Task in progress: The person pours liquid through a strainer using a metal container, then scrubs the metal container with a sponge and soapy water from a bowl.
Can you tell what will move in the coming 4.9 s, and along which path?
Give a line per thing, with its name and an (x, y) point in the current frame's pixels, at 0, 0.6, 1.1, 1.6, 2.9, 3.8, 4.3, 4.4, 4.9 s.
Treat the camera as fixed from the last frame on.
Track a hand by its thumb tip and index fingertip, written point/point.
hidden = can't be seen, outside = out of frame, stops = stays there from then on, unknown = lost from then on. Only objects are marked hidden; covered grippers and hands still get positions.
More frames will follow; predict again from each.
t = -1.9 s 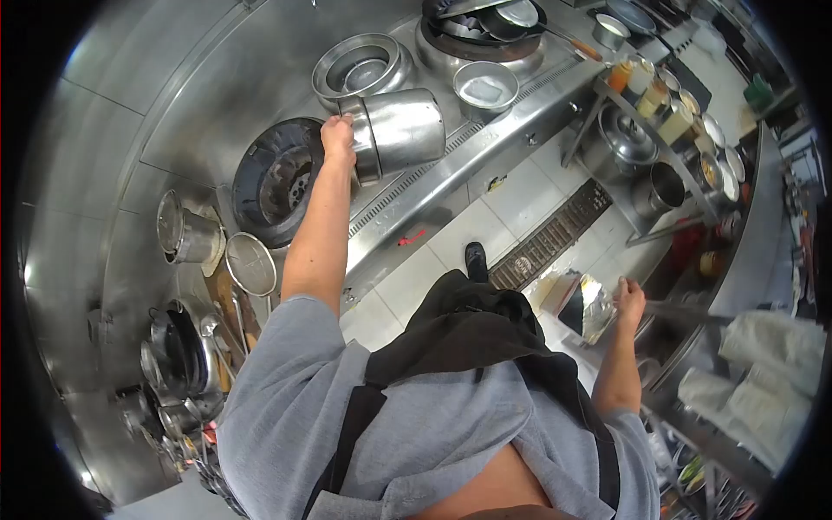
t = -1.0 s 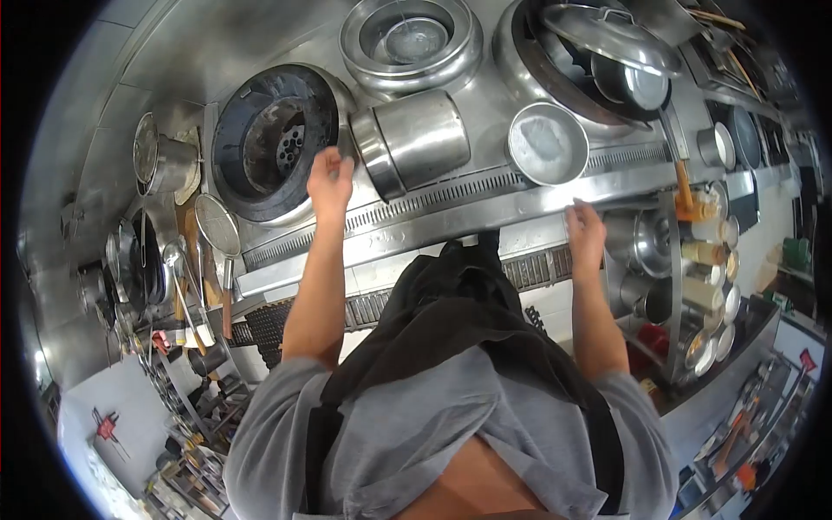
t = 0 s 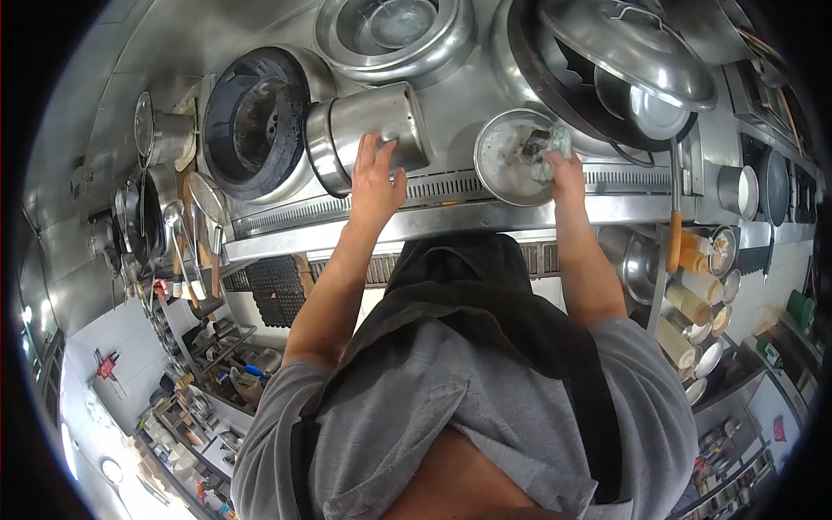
stainless steel cylindrical pot: (368, 138) (360, 140) (370, 143) (386, 129) (383, 129) (387, 129) stops
gray-green sponge: (549, 148) (491, 135) (445, 116) (384, 141) (413, 121) (433, 96) (432, 109) (407, 127) (423, 119)
left hand: (399, 171)/(394, 143) (468, 165)/(467, 139) (309, 120)/(311, 129) (324, 126)/(331, 136) (325, 118)/(332, 129) (331, 113)/(338, 124) stops
right hand: (548, 153)/(552, 141) (481, 145)/(485, 129) (437, 125)/(449, 103) (396, 146)/(386, 126) (416, 133)/(419, 118) (431, 113)/(441, 100) (436, 125)/(438, 114) (415, 142)/(415, 130) (427, 133)/(427, 118)

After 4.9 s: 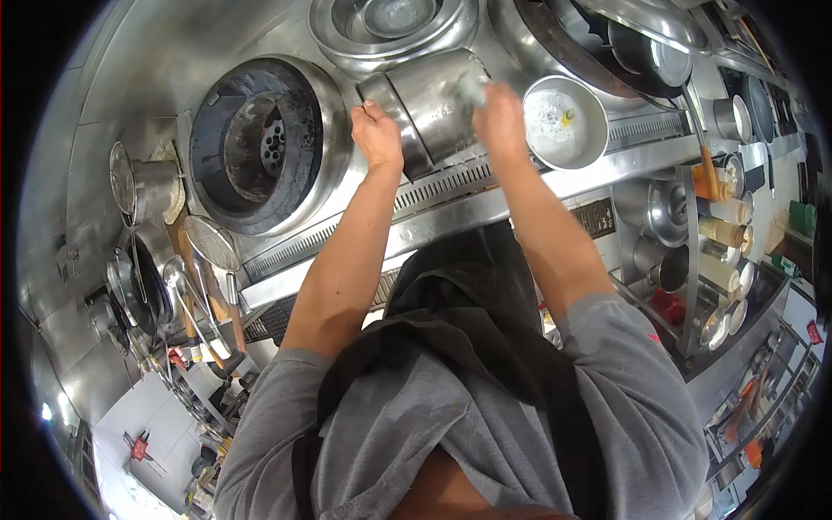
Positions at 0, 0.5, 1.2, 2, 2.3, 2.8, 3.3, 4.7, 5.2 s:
gray-green sponge: (476, 92) (480, 80) (463, 58) (454, 54) (436, 74) (537, 94) (498, 129) (471, 89) (464, 65)
left hand: (368, 101)/(374, 113) (367, 99)/(373, 114) (369, 99)/(374, 113) (369, 100)/(372, 111) (369, 100)/(373, 112) (367, 94)/(362, 100) (488, 143)/(474, 119) (445, 85)/(425, 64) (443, 81)/(420, 62)
right hand: (483, 106)/(481, 90) (481, 96)/(481, 80) (465, 79)/(464, 64) (468, 63)/(462, 57) (448, 88)/(443, 77) (525, 100)/(531, 92) (495, 123)/(493, 115) (477, 97)/(481, 82) (473, 79)/(478, 68)

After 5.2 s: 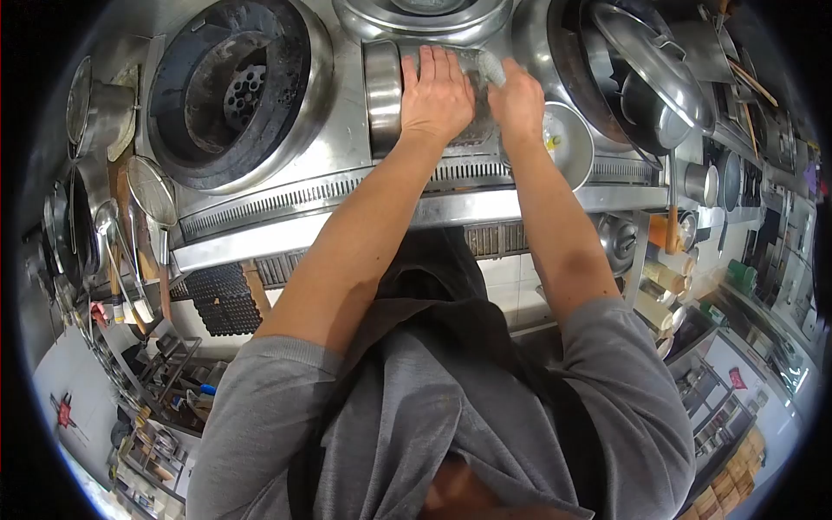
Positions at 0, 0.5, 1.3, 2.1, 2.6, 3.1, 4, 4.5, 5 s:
gray-green sponge: (491, 69) (494, 73) (485, 62) (477, 70) (489, 95) (486, 102) (485, 95) (486, 60) (554, 146)
left hand: (465, 77)/(449, 49) (465, 79)/(450, 51) (463, 77)/(448, 53) (460, 78)/(449, 56) (460, 79)/(443, 58) (455, 79)/(442, 57) (447, 76)/(450, 52) (451, 74)/(452, 52) (483, 80)/(458, 54)
right hand: (495, 85)/(504, 76) (499, 89)/(504, 75) (489, 77)/(498, 59) (498, 80)/(491, 61) (505, 103)/(501, 90) (496, 111)/(498, 96) (495, 106)/(494, 88) (496, 77)/(499, 65) (544, 156)/(555, 141)

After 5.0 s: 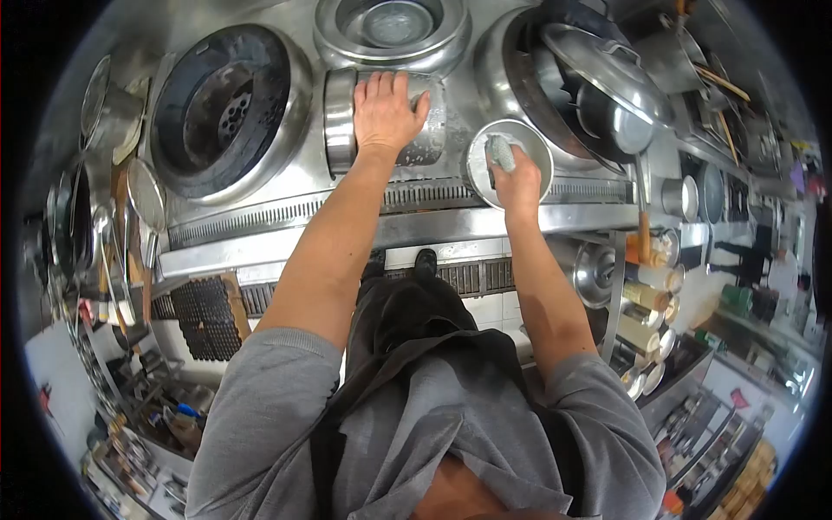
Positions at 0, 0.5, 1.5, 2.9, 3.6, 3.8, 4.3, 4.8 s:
stainless steel cylindrical pot: (385, 120) (381, 130) (423, 135) hidden (381, 120) (378, 123) (369, 117) (368, 116)
gray-green sponge: (499, 153) (523, 336) (521, 390) (588, 347) (569, 322) (563, 292) (448, 140) (431, 123)
left hand: (425, 95)/(402, 73) (431, 96)/(401, 70) (473, 124)/(452, 100) (429, 71)/(410, 61) (394, 87)/(387, 84) (391, 89)/(390, 75) (396, 100)/(387, 76) (396, 98)/(387, 75)
right hand: (489, 163)/(501, 149) (512, 348)/(521, 344) (513, 397)/(514, 394) (580, 356)/(585, 352) (561, 324)/(574, 320) (551, 294)/(563, 286) (443, 153)/(453, 137) (429, 133)/(437, 119)

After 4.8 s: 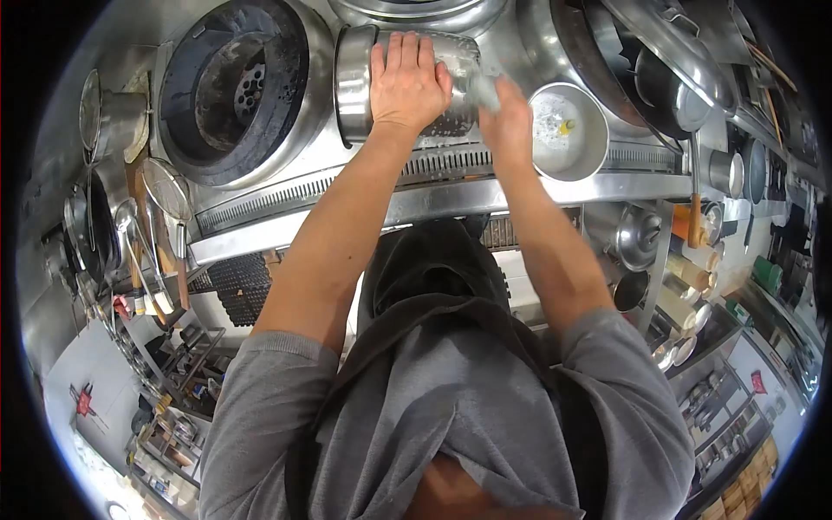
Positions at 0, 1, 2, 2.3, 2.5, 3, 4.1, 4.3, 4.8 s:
gray-green sponge: (484, 92) (491, 79) (479, 79) (473, 60) (473, 99) (481, 69) (563, 113) (537, 122) (555, 120)
right hand: (482, 103)/(491, 88) (488, 93)/(498, 77) (481, 93)/(489, 76) (478, 78)/(486, 60) (476, 105)/(482, 88) (480, 85)/(486, 67) (562, 120)/(571, 115) (542, 130)/(542, 125) (553, 128)/(561, 120)

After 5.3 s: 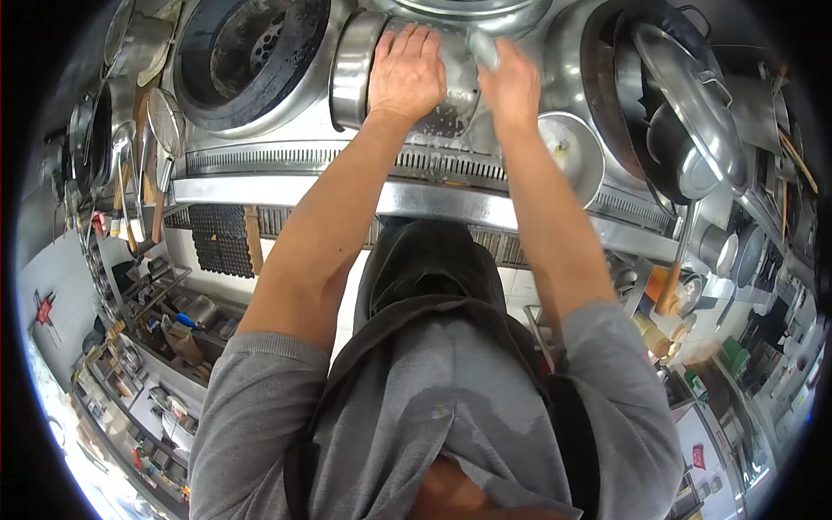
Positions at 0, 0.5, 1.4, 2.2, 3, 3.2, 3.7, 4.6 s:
gray-green sponge: (482, 51) (489, 66) (493, 49) (493, 72) (476, 39) (470, 102) (485, 75) (501, 45)
right hand: (480, 72)/(490, 52) (486, 89)/(495, 69) (483, 58)/(494, 48) (489, 86)/(496, 68) (483, 61)/(488, 43) (471, 110)/(476, 84) (481, 99)/(488, 80) (486, 52)/(502, 47)

